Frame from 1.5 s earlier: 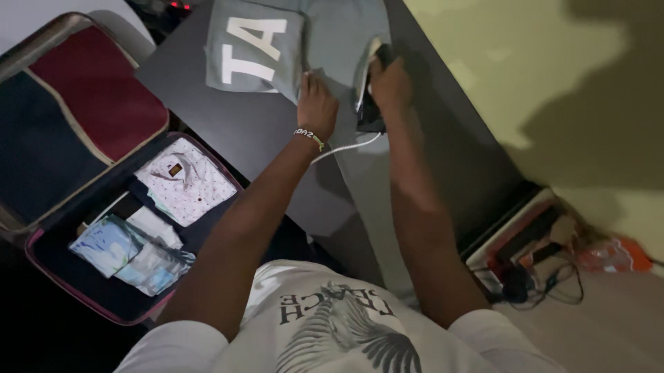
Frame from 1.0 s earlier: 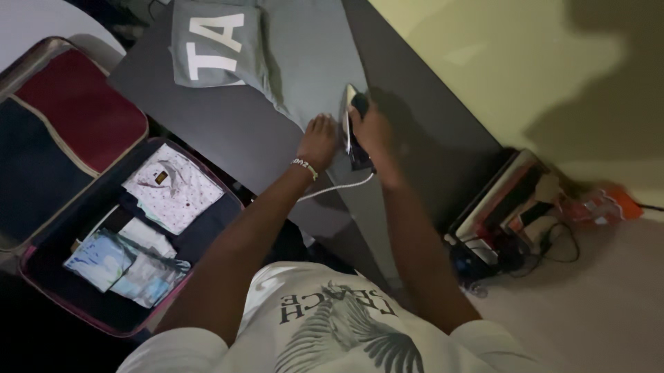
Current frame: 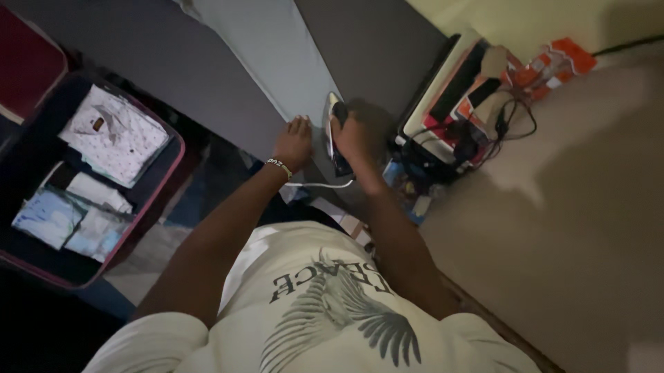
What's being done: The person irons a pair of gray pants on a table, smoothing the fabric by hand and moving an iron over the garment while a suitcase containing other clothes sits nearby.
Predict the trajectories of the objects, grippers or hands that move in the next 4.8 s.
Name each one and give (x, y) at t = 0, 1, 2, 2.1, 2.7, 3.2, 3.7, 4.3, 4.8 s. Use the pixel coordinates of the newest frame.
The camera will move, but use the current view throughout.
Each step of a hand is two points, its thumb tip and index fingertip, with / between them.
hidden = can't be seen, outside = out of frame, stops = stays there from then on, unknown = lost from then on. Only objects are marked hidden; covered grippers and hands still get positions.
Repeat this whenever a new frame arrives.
black and silver clothes iron: (337, 135) (301, 105) (297, 50) (304, 55) (346, 127) (358, 159) (344, 160) (284, 112) (246, 66)
left hand: (309, 148)/(307, 121) (275, 120)/(273, 97) (274, 76)/(267, 41) (281, 87)/(273, 50) (318, 139)/(322, 113) (331, 163)/(335, 143) (309, 163)/(313, 147) (256, 119)/(252, 96) (218, 81)/(219, 64)
right hand: (328, 117)/(343, 112) (285, 88)/(299, 83) (288, 28)/(306, 29) (294, 33)/(312, 37) (339, 107)/(353, 109) (352, 143)/(369, 137) (332, 152)/(344, 146) (264, 100)/(283, 94) (223, 54)/(245, 45)

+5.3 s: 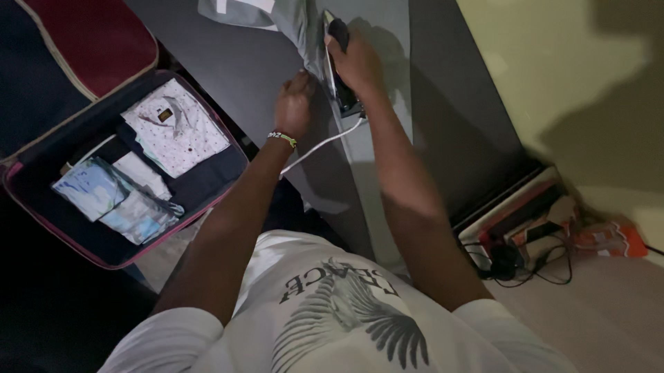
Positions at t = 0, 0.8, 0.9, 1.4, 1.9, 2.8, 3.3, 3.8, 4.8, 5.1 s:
black and silver clothes iron: (339, 66) (374, 108) (375, 117) (384, 177) (392, 207) (379, 183) (365, 104) (384, 44) (400, 93) (397, 116)
left hand: (303, 101)/(313, 81) (321, 133)/(327, 107) (328, 142)/(331, 118) (345, 183)/(341, 157) (360, 211)/(360, 189) (349, 175)/(351, 161) (341, 112)/(346, 80) (346, 55)/(351, 20) (361, 103)/(364, 61) (362, 126)/(365, 96)
right hand: (326, 39)/(344, 41) (375, 78)/(389, 86) (382, 93)/(396, 101) (391, 159)/(402, 164) (396, 188)/(410, 192) (374, 167)/(388, 164) (357, 83)/(374, 81) (381, 7)/(399, 14) (399, 71)/(415, 76) (399, 94)/(415, 99)

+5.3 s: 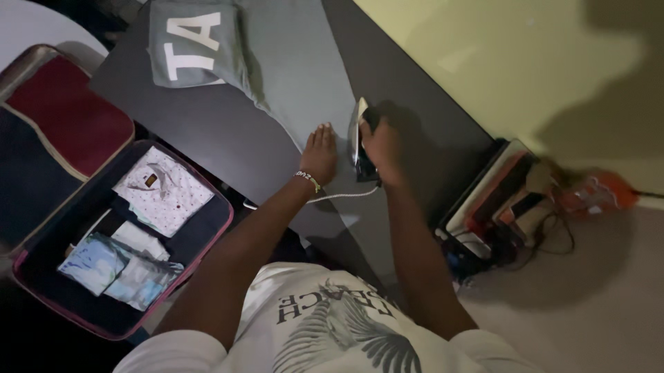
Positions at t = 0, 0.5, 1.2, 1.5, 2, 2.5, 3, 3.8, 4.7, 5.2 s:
black and silver clothes iron: (364, 141) (374, 198) (400, 248) (402, 258) (389, 245) (355, 191) (310, 126) (294, 54) (323, 69) (341, 91)
left hand: (329, 154)/(329, 128) (350, 210)/(354, 183) (374, 256)/(378, 228) (377, 260)/(381, 237) (359, 242)/(363, 225) (315, 198)/(317, 171) (287, 123)/(282, 106) (285, 85)/(278, 62) (282, 88)/(275, 74) (306, 121)/(303, 113)
right hand: (361, 120)/(377, 122) (370, 184)/(384, 183) (395, 236)/(408, 234) (400, 240)/(413, 239) (381, 235)/(390, 227) (343, 176)/(356, 170) (296, 110)/(313, 105) (276, 28)/(293, 19) (312, 46)/(330, 38) (342, 62)/(361, 69)

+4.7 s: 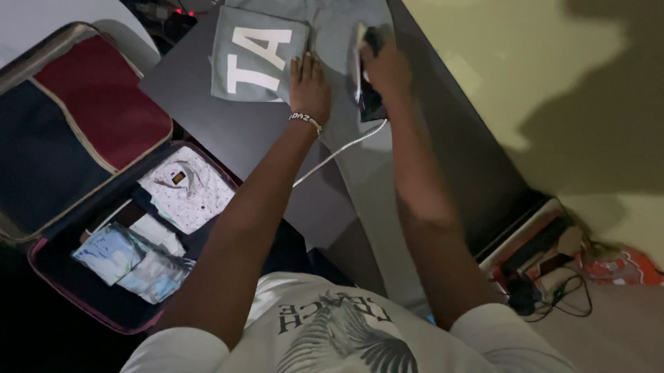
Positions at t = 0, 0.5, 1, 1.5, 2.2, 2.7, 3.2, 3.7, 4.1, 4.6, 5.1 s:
black and silver clothes iron: (368, 75) (383, 98) (383, 156) (386, 212) (415, 270) (411, 264) (390, 196) (396, 148) (408, 182) (424, 230) (437, 271)
left hand: (324, 89)/(320, 74) (344, 124)/(340, 116) (346, 177)/(348, 155) (356, 239)/(359, 217) (382, 274)/(385, 263) (373, 262)/(374, 255) (370, 207)/(366, 184) (373, 184)/(367, 150) (374, 206)/(376, 175) (389, 243)/(393, 218) (400, 261)/(403, 238)
right hand: (361, 51)/(380, 44) (389, 69)/(407, 79) (376, 136)/(391, 133) (385, 193)/(395, 194) (416, 255)/(428, 256) (402, 249)/(412, 243) (384, 181)/(399, 181) (400, 123)/(414, 128) (409, 163)/(424, 164) (425, 213)/(437, 215) (435, 259)/(447, 260)

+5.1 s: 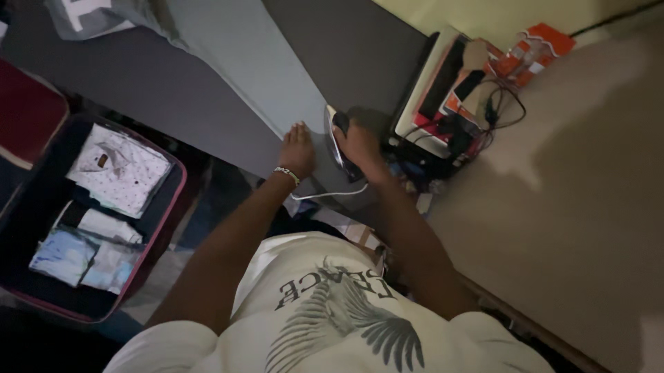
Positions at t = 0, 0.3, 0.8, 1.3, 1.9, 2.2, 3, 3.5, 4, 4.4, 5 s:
black and silver clothes iron: (341, 144) (350, 153) (339, 151) (293, 125) (241, 41) (226, 3) outside outside (262, 35) (293, 75) (338, 130)
left hand: (309, 150)/(304, 125) (311, 151)/(306, 124) (309, 155)/(302, 120) (263, 131)/(258, 106) (225, 76)/(203, 36) (213, 40)/outside (219, 2)/outside (219, 18)/outside (248, 77)/(237, 43) (276, 104)/(270, 78) (313, 151)/(311, 124)
right hand: (333, 130)/(350, 130) (340, 137)/(356, 133) (330, 136)/(344, 131) (277, 114)/(292, 106) (218, 14)/(241, 18) outside outside outside (248, 11)/(274, 9) (282, 56)/(305, 54) (329, 114)/(347, 111)

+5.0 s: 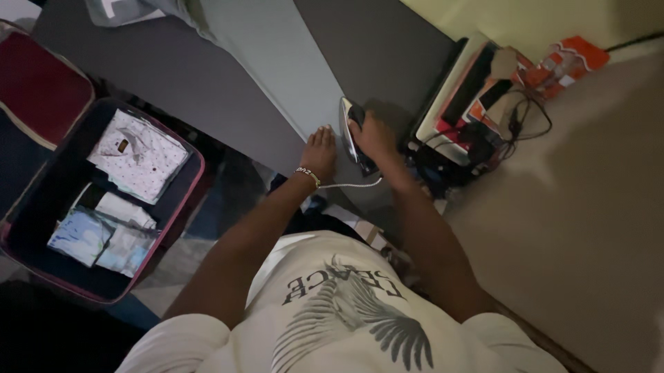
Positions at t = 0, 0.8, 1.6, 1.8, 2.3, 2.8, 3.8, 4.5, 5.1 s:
black and silver clothes iron: (357, 138) (382, 180) (337, 156) (315, 143) (284, 104) (246, 66) (271, 104) (320, 157) (347, 182)
left hand: (330, 158)/(330, 130) (347, 194)/(347, 163) (305, 156)/(300, 130) (291, 148)/(283, 120) (261, 119)/(248, 90) (231, 89)/(216, 58) (248, 124)/(240, 91) (292, 159)/(290, 135) (310, 174)/(316, 150)
right hand: (349, 122)/(367, 119) (374, 165)/(390, 164) (325, 144)/(340, 133) (303, 133)/(319, 125) (264, 89)/(283, 82) (224, 47)/(243, 37) (256, 88)/(273, 78) (308, 145)/(324, 138) (338, 169)/(351, 159)

